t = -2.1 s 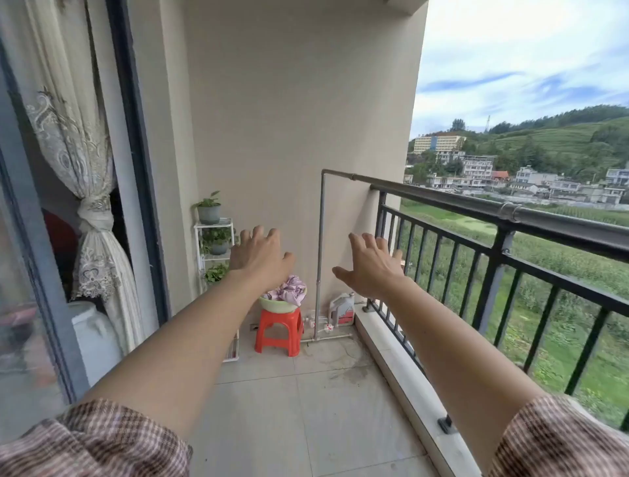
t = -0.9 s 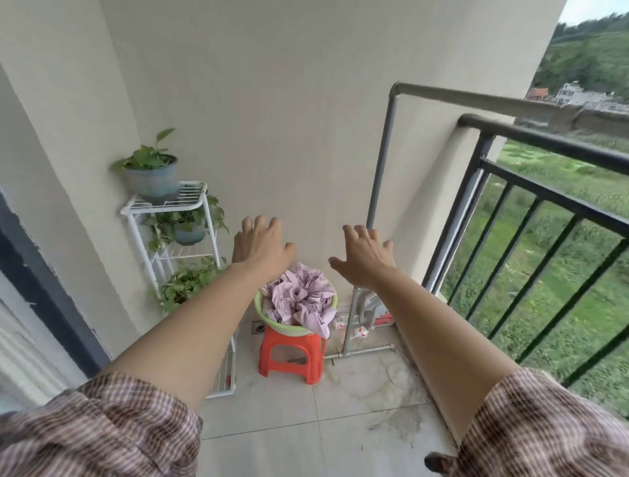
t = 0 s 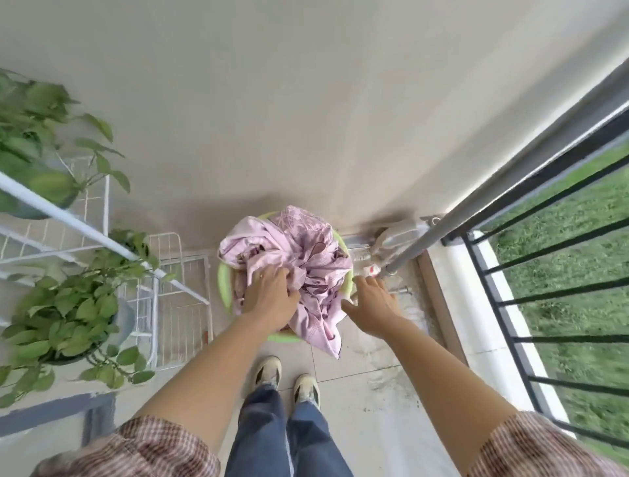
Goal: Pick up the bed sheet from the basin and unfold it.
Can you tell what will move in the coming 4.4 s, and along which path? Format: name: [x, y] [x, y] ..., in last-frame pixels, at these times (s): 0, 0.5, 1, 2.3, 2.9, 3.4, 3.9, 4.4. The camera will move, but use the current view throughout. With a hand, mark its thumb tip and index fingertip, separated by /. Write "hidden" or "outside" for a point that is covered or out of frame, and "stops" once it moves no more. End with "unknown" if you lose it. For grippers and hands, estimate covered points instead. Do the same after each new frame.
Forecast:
pink patterned bed sheet: [295, 261] [289, 260] [293, 256] [284, 211] [261, 155] [252, 213] [239, 106] [287, 169]
left hand: [293, 287]/[284, 267] [298, 291]/[295, 262] [290, 258]/[294, 253] [300, 10]/[277, 26] outside [268, 16]/[275, 22] unknown
right hand: [343, 297]/[355, 280] [307, 284]/[322, 291] [340, 267]/[340, 285] outside [345, 205]/[346, 222] outside [340, 171]/[329, 183] outside

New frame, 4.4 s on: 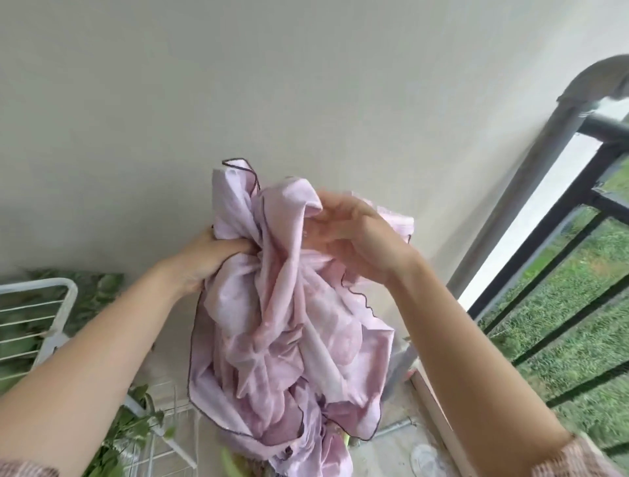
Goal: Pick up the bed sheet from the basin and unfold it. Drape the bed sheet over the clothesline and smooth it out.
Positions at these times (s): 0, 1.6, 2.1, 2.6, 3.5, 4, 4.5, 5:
pink patterned bed sheet: [290, 329] [342, 174] [437, 141] hidden outside hidden hidden hidden
left hand: [263, 254]/[265, 239] [348, 310]/[257, 257] [399, 159]/[369, 169] unknown
right hand: [308, 240]/[288, 211] outside unknown

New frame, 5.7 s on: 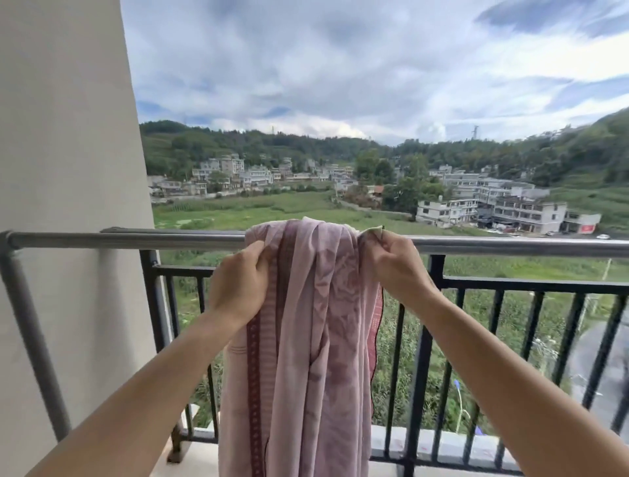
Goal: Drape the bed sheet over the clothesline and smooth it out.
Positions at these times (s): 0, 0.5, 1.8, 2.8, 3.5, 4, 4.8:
pink patterned bed sheet: [305, 339] [359, 327] [309, 323] [456, 345] [591, 353] outside outside
left hand: [271, 240]/[267, 261] [255, 205]/[247, 236] [147, 204]/[126, 210] [352, 226]/[319, 238] [544, 240]/[541, 237] outside outside
right hand: [365, 235]/[361, 259] [493, 216]/[496, 227] [352, 220]/[355, 230] [625, 204]/[606, 208] outside outside outside

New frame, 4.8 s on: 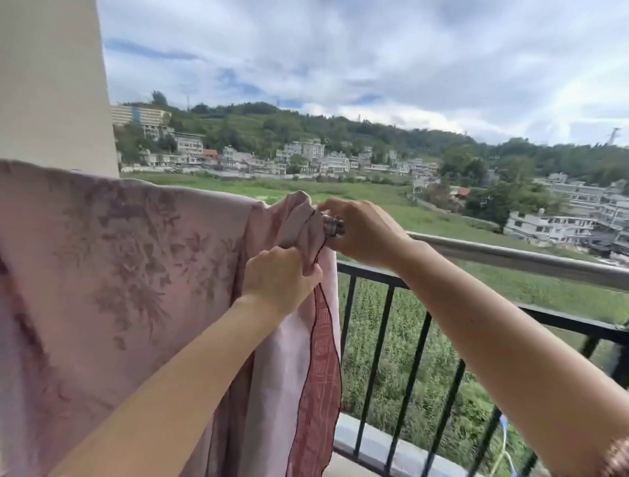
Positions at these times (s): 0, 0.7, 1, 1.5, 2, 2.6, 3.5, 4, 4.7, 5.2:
pink patterned bed sheet: [167, 295] [276, 339] [381, 395] outside [503, 396] [443, 355] [554, 399] [605, 432] outside outside
left hand: [319, 257]/[299, 266] [384, 216]/[383, 195] [485, 227]/[477, 215] outside [456, 238]/[430, 218] [392, 218]/[374, 226] [485, 226]/[459, 230] [478, 230]/[442, 244] outside outside
right hand: [327, 235]/[313, 208] [394, 208]/[398, 215] [457, 192]/[444, 205] outside outside/[609, 254] [545, 239]/[565, 264] outside outside outside outside

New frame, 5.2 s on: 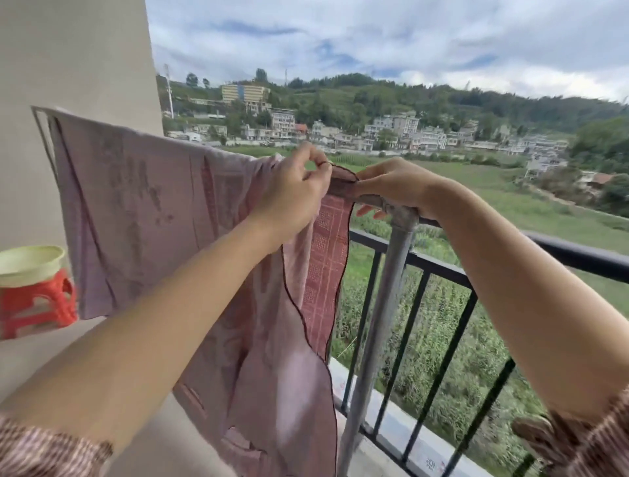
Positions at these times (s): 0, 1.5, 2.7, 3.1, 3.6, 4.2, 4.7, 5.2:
pink patterned bed sheet: [201, 236] [244, 293] [210, 238] [210, 238] [210, 238] [63, 151] stops
left hand: [327, 165]/[329, 174] [400, 380]/[389, 373] [54, 191]/[62, 184] [44, 160]/[49, 155] [26, 143]/[27, 139] [40, 129]/[38, 135] [40, 119]/[39, 122] [30, 107]/[33, 111]
right hand: [342, 191]/[340, 193] [444, 242]/[437, 236] [99, 194]/[108, 191] [79, 154]/[85, 147] [46, 133]/[50, 127] [49, 104]/[51, 100] [53, 106]/[57, 108] [48, 95]/[54, 99]

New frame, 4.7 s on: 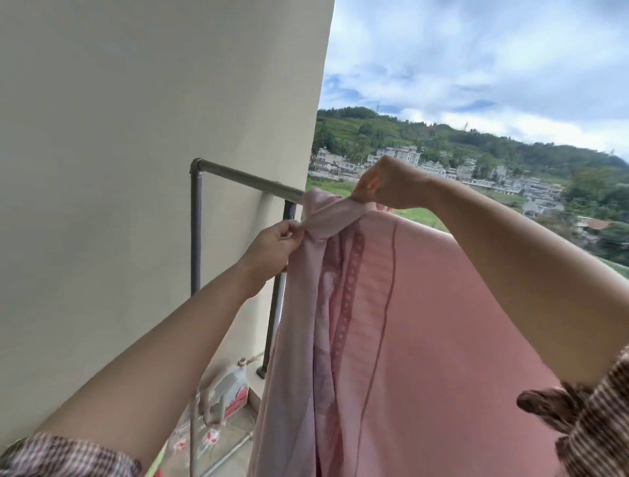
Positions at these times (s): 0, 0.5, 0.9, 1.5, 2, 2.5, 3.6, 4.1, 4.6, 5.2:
pink patterned bed sheet: [413, 354] [320, 292] [239, 246] [227, 248] [198, 224] [206, 230] [203, 257] [218, 252] [225, 282] [225, 282]
left hand: [306, 230]/[310, 240] [245, 181]/[253, 192] [187, 168]/[190, 176] [201, 189]/[198, 195] [178, 135]/[190, 152] [183, 156]/[189, 163] [182, 148]/[175, 152] [194, 157]/[194, 158] [187, 158]/[184, 147] [374, 356]/[408, 335]
right hand: [354, 197]/[351, 199] [293, 153]/[295, 161] [231, 156]/[232, 143] [219, 158]/[213, 162] [207, 149]/[198, 152] [201, 150]/[205, 148] [224, 155]/[225, 158] [223, 159]/[228, 167] [239, 181]/[255, 170] [461, 432]/[515, 424]

